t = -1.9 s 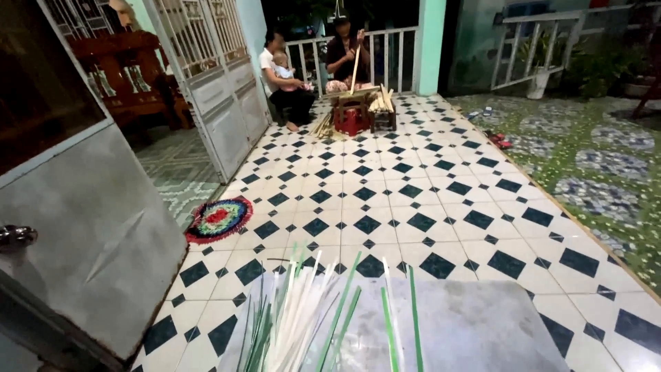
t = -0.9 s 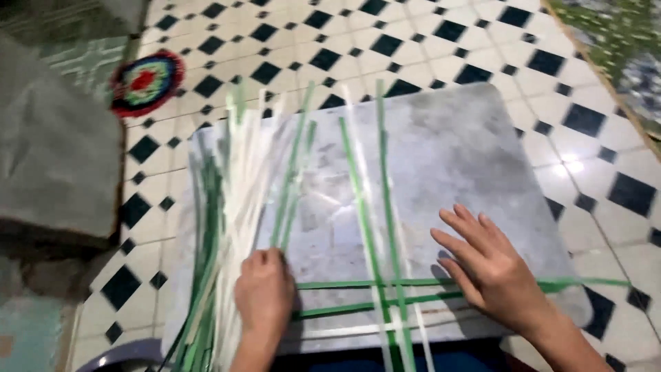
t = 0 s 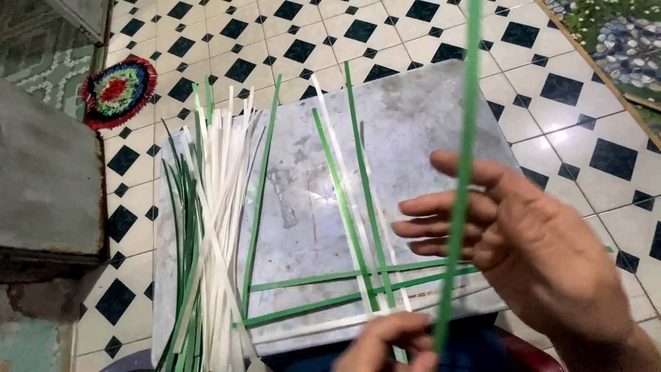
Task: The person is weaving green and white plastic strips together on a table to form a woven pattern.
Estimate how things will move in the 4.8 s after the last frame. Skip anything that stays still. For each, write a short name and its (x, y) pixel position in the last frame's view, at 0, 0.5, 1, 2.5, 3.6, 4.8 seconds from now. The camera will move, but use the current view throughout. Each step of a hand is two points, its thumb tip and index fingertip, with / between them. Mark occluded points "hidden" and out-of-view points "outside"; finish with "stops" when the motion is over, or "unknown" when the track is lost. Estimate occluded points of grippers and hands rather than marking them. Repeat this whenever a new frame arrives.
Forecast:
green plastic strip: (463, 176) (516, 191) (526, 208) (504, 219) (481, 218) (486, 232)
white plastic strip: (356, 263) (356, 263) (356, 263) (356, 263) (350, 236) (352, 239)
bright green plastic strip: (362, 258) (362, 258) (362, 258) (362, 258) (348, 224) (356, 237)
white plastic strip: (362, 227) (362, 227) (362, 227) (362, 227) (348, 189) (348, 203)
translucent white plastic strip: (386, 232) (386, 232) (386, 232) (360, 196) (343, 172) (344, 200)
left hand: (429, 352)/(421, 314) (387, 281)/(379, 237) (394, 296)/(373, 231) (394, 296)/(377, 232) (402, 287)/(343, 211) (382, 294)/(351, 228)
right hand: (498, 199)/(433, 160) (529, 202)/(490, 196) (439, 237)/(440, 239) (424, 241)/(427, 244) (411, 243)/(420, 247) (419, 245)/(421, 253)

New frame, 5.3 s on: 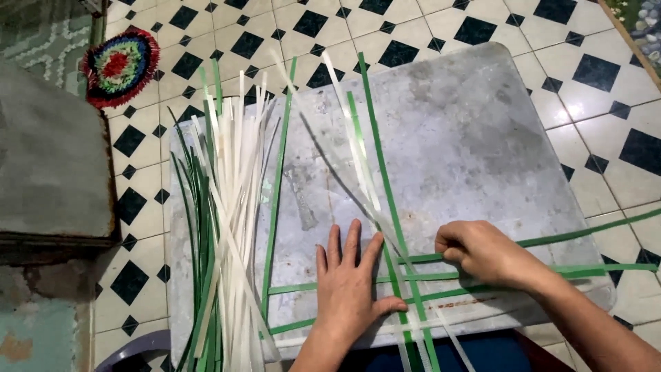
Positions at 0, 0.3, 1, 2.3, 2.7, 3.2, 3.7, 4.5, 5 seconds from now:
green plastic strip: (532, 242) (532, 269) (526, 272) (533, 229) (530, 228) (520, 229) (496, 243) (445, 252) (430, 255)
white plastic strip: (381, 253) (380, 254) (373, 250) (369, 251) (368, 251) (371, 263) (366, 259) (375, 252) (373, 247)
bright green plastic strip: (385, 248) (385, 244) (384, 235) (383, 246) (381, 246) (382, 253) (378, 248) stops
white plastic strip: (374, 207) (377, 204) (379, 205) (383, 216) (380, 215) (382, 217) (380, 218) (380, 212) (395, 203)
green plastic strip: (393, 212) (393, 212) (393, 212) (390, 226) (391, 226) (395, 228) (391, 223) (391, 223) (408, 219)
translucent white plastic strip: (380, 217) (382, 229) (384, 246) (398, 222) (403, 222) (410, 229) (399, 223) (388, 241) (414, 235)
left hand: (406, 306)/(380, 233) (407, 306)/(378, 230) (410, 306)/(362, 230) (398, 233)/(389, 208) (403, 230)/(424, 203) (421, 325)/(389, 229) (406, 320)/(369, 232) (414, 310)/(389, 230) (431, 296)/(412, 219)
right hand: (449, 254)/(451, 262) (433, 254)/(431, 258) (431, 263)/(434, 273) (475, 247)/(469, 239) (473, 247)/(469, 240) (470, 247)/(466, 240) (468, 256)/(465, 247) (449, 255)/(446, 249) (438, 255)/(431, 251)

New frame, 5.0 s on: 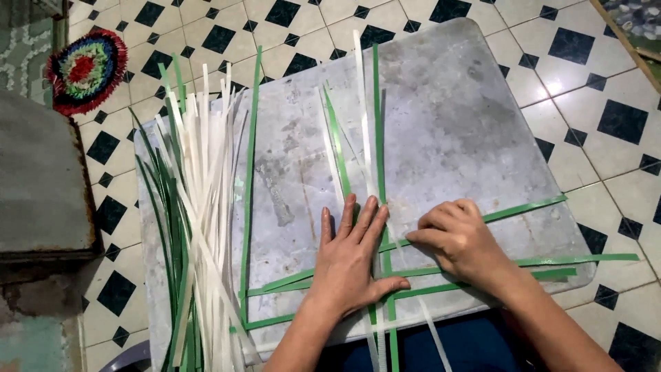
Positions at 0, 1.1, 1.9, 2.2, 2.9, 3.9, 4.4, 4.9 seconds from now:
long green plastic strip: (434, 271) (434, 271) (434, 271) (439, 267) (421, 240) stops
white plastic strip: (351, 238) (340, 242) (337, 250) (341, 251) (341, 252) (346, 232) (335, 227) (338, 225)
white plastic strip: (371, 191) (334, 202) (339, 215) (340, 219) (339, 217) (341, 201) (346, 201) (360, 194)
green plastic strip: (383, 207) (368, 206) (370, 224) (375, 231) (376, 227) (375, 210) stops
translucent white plastic strip: (390, 222) (379, 210) (374, 214) (378, 221) (372, 211) (377, 204) stops
left hand: (411, 284)/(387, 206) (394, 304)/(370, 212) (405, 311)/(371, 217) (404, 312)/(373, 215) (401, 317)/(372, 216) (351, 234)/(350, 206) (353, 236)/(347, 209) (361, 238)/(360, 207)
right hand: (416, 241)/(409, 238) (401, 259)/(382, 226) (382, 255)/(375, 224) (407, 280)/(393, 227) (407, 249)/(403, 238) stops

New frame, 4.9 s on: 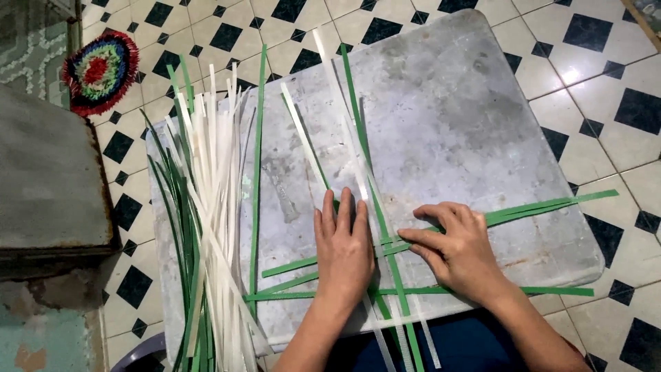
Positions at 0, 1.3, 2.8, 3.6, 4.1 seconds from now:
green plastic strip: (418, 290) (418, 290) (418, 290) (414, 291) (404, 268)
white plastic strip: (341, 222) (334, 239) (364, 235) stops
bright green plastic strip: (351, 232) (355, 233) (366, 223) (367, 231) (365, 224)
left hand: (364, 236)/(363, 205) (367, 279)/(349, 222) (379, 290)/(360, 211) (380, 314)/(354, 220) (372, 296)/(354, 220)
right hand: (410, 245)/(401, 236) (410, 246)/(400, 236) (412, 246)/(400, 235) (422, 306)/(399, 222) (421, 269)/(400, 234)

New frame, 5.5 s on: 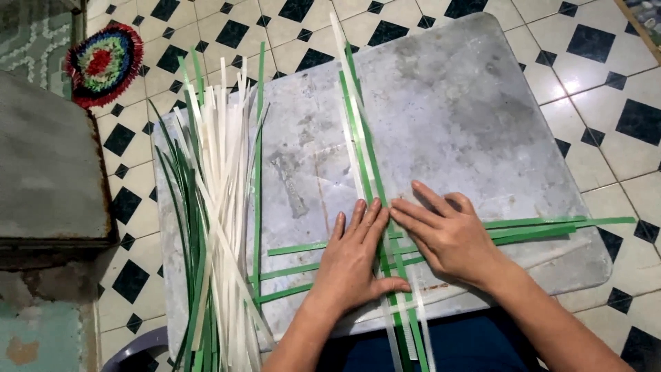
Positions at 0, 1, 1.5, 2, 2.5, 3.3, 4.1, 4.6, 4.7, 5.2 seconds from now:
white plastic strip: (423, 300) (423, 300) (423, 300) (423, 300) (423, 300) (428, 291) (428, 281) (430, 286) (430, 286) (427, 295)
white plastic strip: (372, 227) (372, 224) (372, 233) (370, 232) (370, 238) (370, 242) (371, 237) (374, 240) (373, 240) (368, 231)
white plastic strip: (374, 186) (376, 188) (373, 187) (372, 196) (375, 200) (372, 199) (370, 198) (372, 196) (371, 196) (387, 204)
green plastic strip: (383, 202) (384, 200) (383, 202) (383, 205) (386, 213) (385, 213) (382, 213) (384, 211) (384, 212) (397, 220)
translucent white plastic strip: (393, 207) (397, 200) (394, 202) (395, 200) (394, 212) (391, 216) (384, 222) (380, 213) (377, 208) (386, 200)
left hand: (412, 290)/(386, 207) (409, 285)/(386, 232) (408, 287)/(389, 230) (411, 290)/(386, 230) (411, 291)/(387, 230) (400, 326)/(388, 230) (370, 292)/(390, 231) (376, 299)/(391, 232) (376, 295)/(390, 233) (376, 308)/(381, 290)
right hand: (410, 235)/(389, 214) (410, 239)/(393, 211) (410, 240)/(393, 213) (408, 243)/(387, 218) (422, 269)/(409, 249) (431, 294)/(434, 288) (435, 280)/(441, 274) (445, 334)/(450, 342) (439, 333)/(433, 340) (410, 330)/(421, 359)

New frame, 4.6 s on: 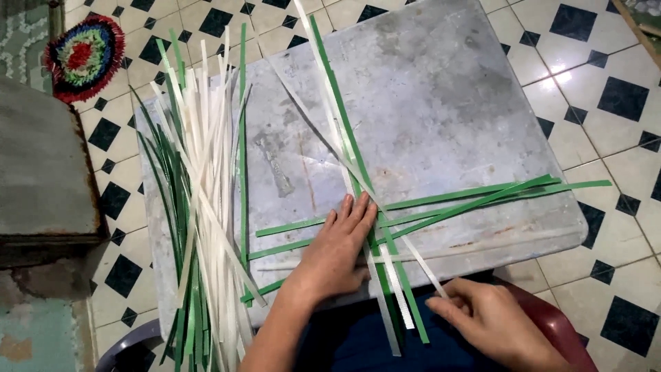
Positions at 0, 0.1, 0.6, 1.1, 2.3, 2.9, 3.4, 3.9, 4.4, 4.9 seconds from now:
long green plastic strip: (426, 215) (425, 215) (425, 217) (425, 217) (425, 217) (425, 217) (425, 217) (429, 223) (428, 226) (433, 226)
white plastic strip: (358, 212) (358, 212) (352, 202) stops
white plastic strip: (353, 165) (352, 165) (367, 168) stops
translucent white plastic strip: (364, 186) (361, 181) (370, 173) (377, 170) (386, 182) stops
left hand: (363, 270)/(375, 203) (362, 266)/(374, 204) (361, 275)/(365, 257) (368, 268)/(365, 266) (363, 264)/(359, 249) (369, 266)/(363, 250) (369, 264)/(362, 256) (370, 266)/(359, 233) (369, 265)/(359, 239) (371, 264)/(364, 239)
right hand: (429, 300)/(435, 307) (424, 299)/(419, 307) (397, 299)/(408, 326) (395, 303)/(417, 322) (426, 262)/(425, 226) (425, 257)/(422, 236) (423, 255)/(422, 238) (421, 255)/(412, 220) (422, 255)/(413, 229) (422, 252)/(410, 217)

